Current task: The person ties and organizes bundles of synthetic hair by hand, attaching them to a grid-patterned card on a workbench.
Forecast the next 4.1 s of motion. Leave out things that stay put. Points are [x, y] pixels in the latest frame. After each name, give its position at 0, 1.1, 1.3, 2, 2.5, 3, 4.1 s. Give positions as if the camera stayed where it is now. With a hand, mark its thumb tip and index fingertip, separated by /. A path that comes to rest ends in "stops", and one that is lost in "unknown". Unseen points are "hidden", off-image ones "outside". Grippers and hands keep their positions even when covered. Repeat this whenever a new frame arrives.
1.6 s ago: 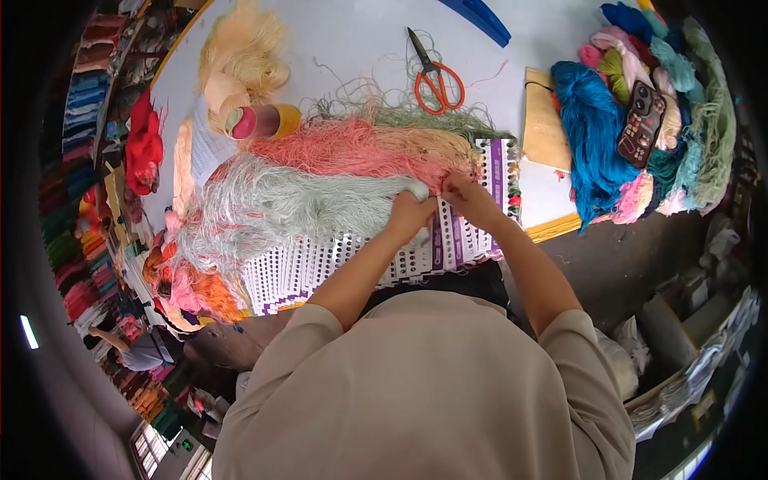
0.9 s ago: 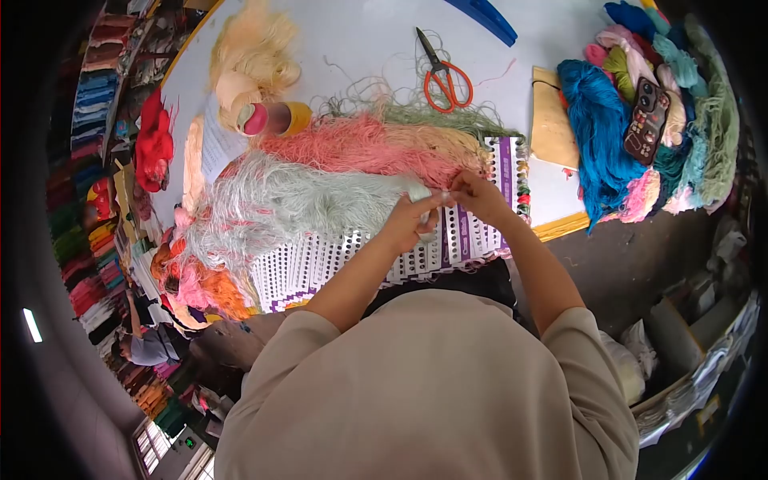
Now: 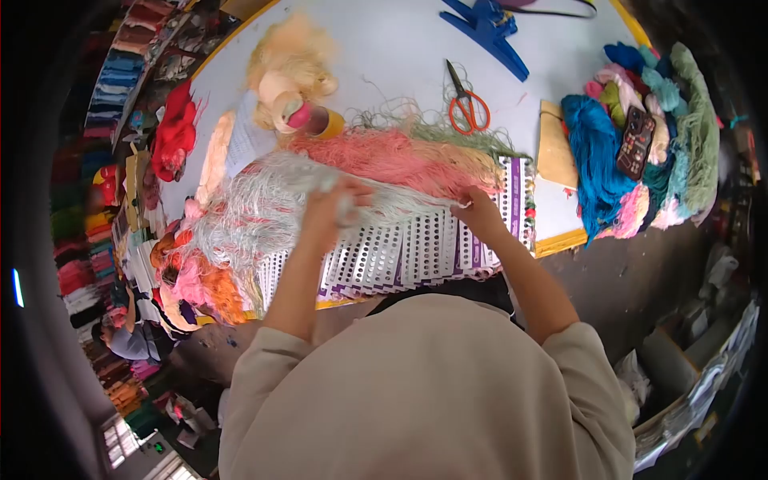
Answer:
pale grey-green thread bundle: [324, 192] [378, 201] [384, 199] [389, 198] [400, 209] [400, 210] [352, 200]
left hand: [344, 180]/[357, 185] [410, 200]/[426, 190] [415, 200]/[429, 189] [420, 200]/[435, 189] [422, 206]/[448, 200] [406, 196]/[443, 186] [371, 199]/[382, 193]
right hand: [453, 209]/[461, 199] [431, 214]/[430, 212] [431, 213]/[431, 213] [452, 206]/[446, 206] [437, 215]/[436, 209] [439, 211]/[438, 211] [597, 217]/[593, 212]

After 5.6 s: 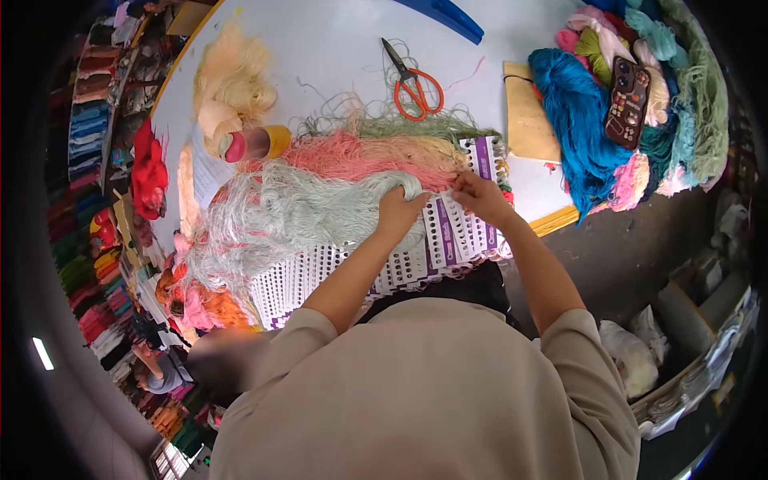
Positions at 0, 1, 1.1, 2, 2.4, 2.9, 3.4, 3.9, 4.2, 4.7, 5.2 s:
pale grey-green thread bundle: [378, 194] [398, 193] [399, 192] [416, 185] [311, 206] [317, 227] [309, 275] [304, 291] [312, 289] [318, 302] [318, 309]
left hand: [421, 196]/[411, 204] [449, 201]/[444, 202] [450, 203]/[444, 202] [453, 208]/[455, 201] [257, 183]/[263, 185] [320, 222]/[353, 204] [318, 277]/[356, 250] [300, 288]/[342, 276] [320, 303]/[356, 277] [329, 324]/[366, 288] [344, 330]/[367, 296]
right hand: [455, 195]/[459, 193] [467, 176]/[462, 180] [466, 175]/[462, 180] [458, 201]/[457, 188] [451, 207]/[458, 191] [425, 207]/[429, 208] [355, 288]/[355, 284] [367, 289]/[363, 291] [359, 295]/[357, 283] [359, 308]/[360, 299] [372, 321]/[369, 317]

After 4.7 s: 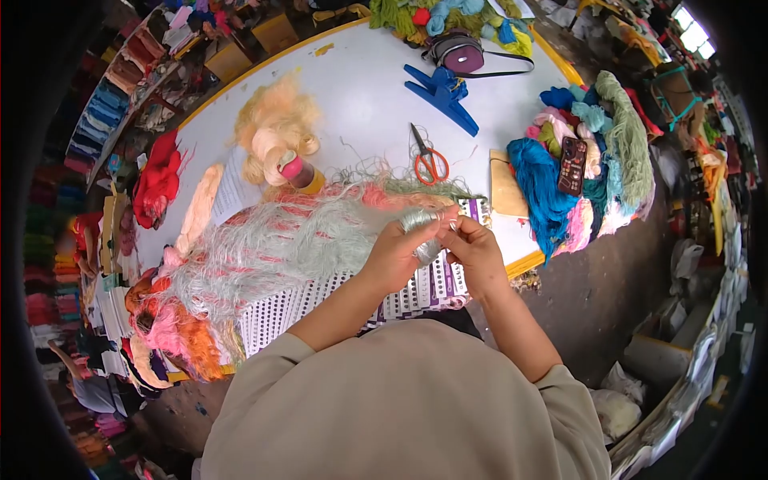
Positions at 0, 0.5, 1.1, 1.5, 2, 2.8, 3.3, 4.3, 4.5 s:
pale grey-green thread bundle: [413, 226] [412, 231] [434, 209] [448, 188] [449, 185] [376, 222] [381, 233] [414, 233] [409, 231]
left hand: [434, 221]/[450, 212] [439, 231]/[451, 217] [465, 211]/[465, 206] [463, 180]/[471, 185] [482, 186]/[470, 172] [328, 217]/[330, 214] [420, 232]/[425, 231] [445, 232]/[442, 235] [436, 232]/[434, 235]
right hand: [441, 231]/[439, 228] [451, 236]/[449, 234] [475, 215]/[474, 214] [493, 189]/[488, 189] [490, 192]/[490, 194] [607, 158]/[608, 162] [509, 209]/[506, 209] [468, 229]/[469, 227] [468, 230]/[467, 228]

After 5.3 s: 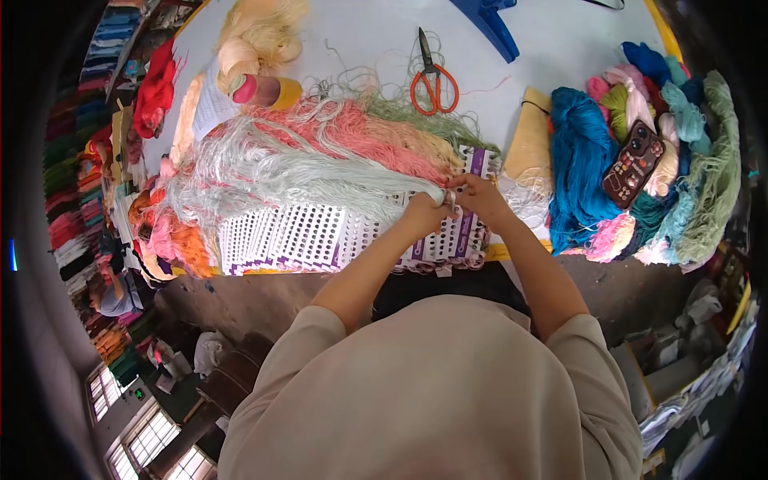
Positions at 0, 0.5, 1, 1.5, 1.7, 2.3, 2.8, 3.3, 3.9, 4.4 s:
pale grey-green thread bundle: [396, 188] [291, 183] [266, 215] [264, 252] [260, 254] [268, 249] [269, 256] [274, 258] [269, 253] [285, 177]
left hand: [451, 210]/[455, 202] [243, 160]/[252, 162] [254, 195]/[294, 178] [263, 247]/[301, 226] [257, 247]/[294, 237] [257, 242]/[300, 241] [259, 246]/[299, 246] [251, 252]/[320, 240] [288, 264]/[316, 241] [200, 168]/[200, 170]
right hand: [450, 198]/[451, 188] [448, 207]/[456, 191] [412, 197]/[416, 188] [293, 258]/[296, 249] [297, 262]/[298, 259] [307, 254]/[309, 250] [304, 259]/[306, 251] [314, 263]/[318, 258] [317, 272]/[317, 270] [653, 317]/[653, 314]

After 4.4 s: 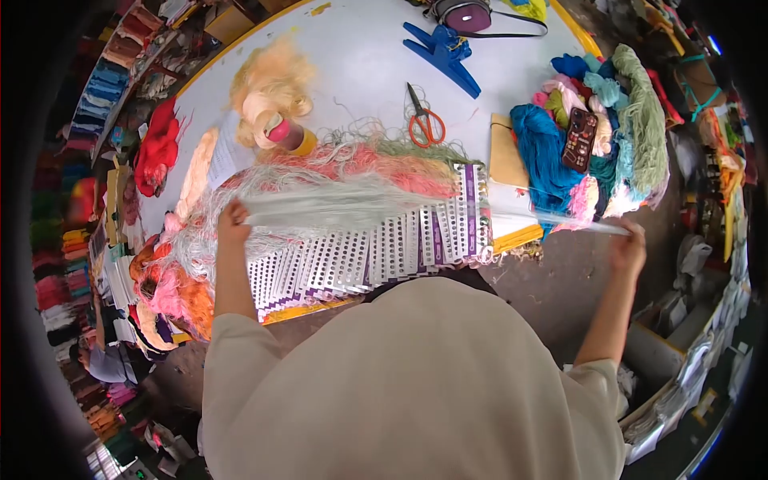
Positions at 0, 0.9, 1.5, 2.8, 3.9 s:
pale grey-green thread bundle: [314, 206] [400, 204] [400, 203] [341, 207] [286, 273]
left hand: [233, 197]/[235, 199] [461, 196]/[460, 203] [455, 193]/[453, 195] [325, 164]/[330, 168] [270, 309]/[275, 286]
right hand: [637, 230]/[636, 228] [470, 192]/[470, 190] [469, 194]/[470, 194] [465, 205]/[470, 197] [276, 267]/[267, 262]

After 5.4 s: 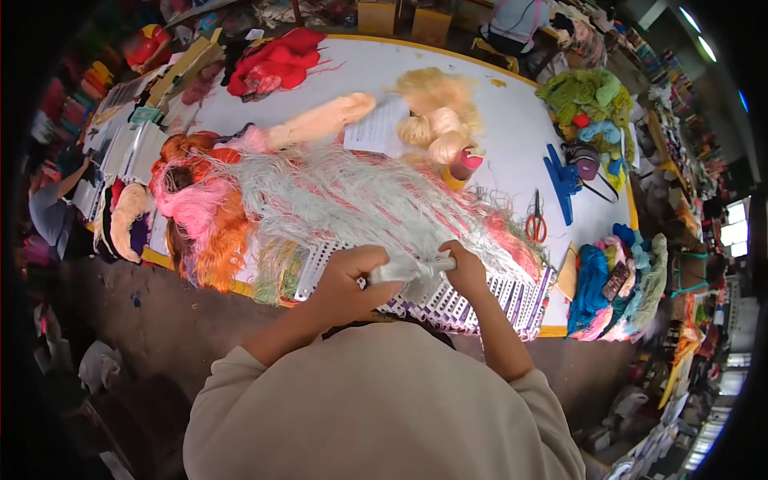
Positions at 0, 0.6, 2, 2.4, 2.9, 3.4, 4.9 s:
pale grey-green thread bundle: [410, 269] [523, 193] [522, 146] [522, 146] [522, 146] [522, 146] hidden
left hand: [398, 289]/[387, 281] [389, 264]/[386, 252] [269, 249]/[263, 233] [296, 254]/[267, 239] [297, 254]/[267, 240] [295, 251]/[266, 238] [157, 220]/[163, 209]
right hand: [441, 265]/[443, 247] [584, 134]/[582, 129] [365, 246]/[390, 216] unknown

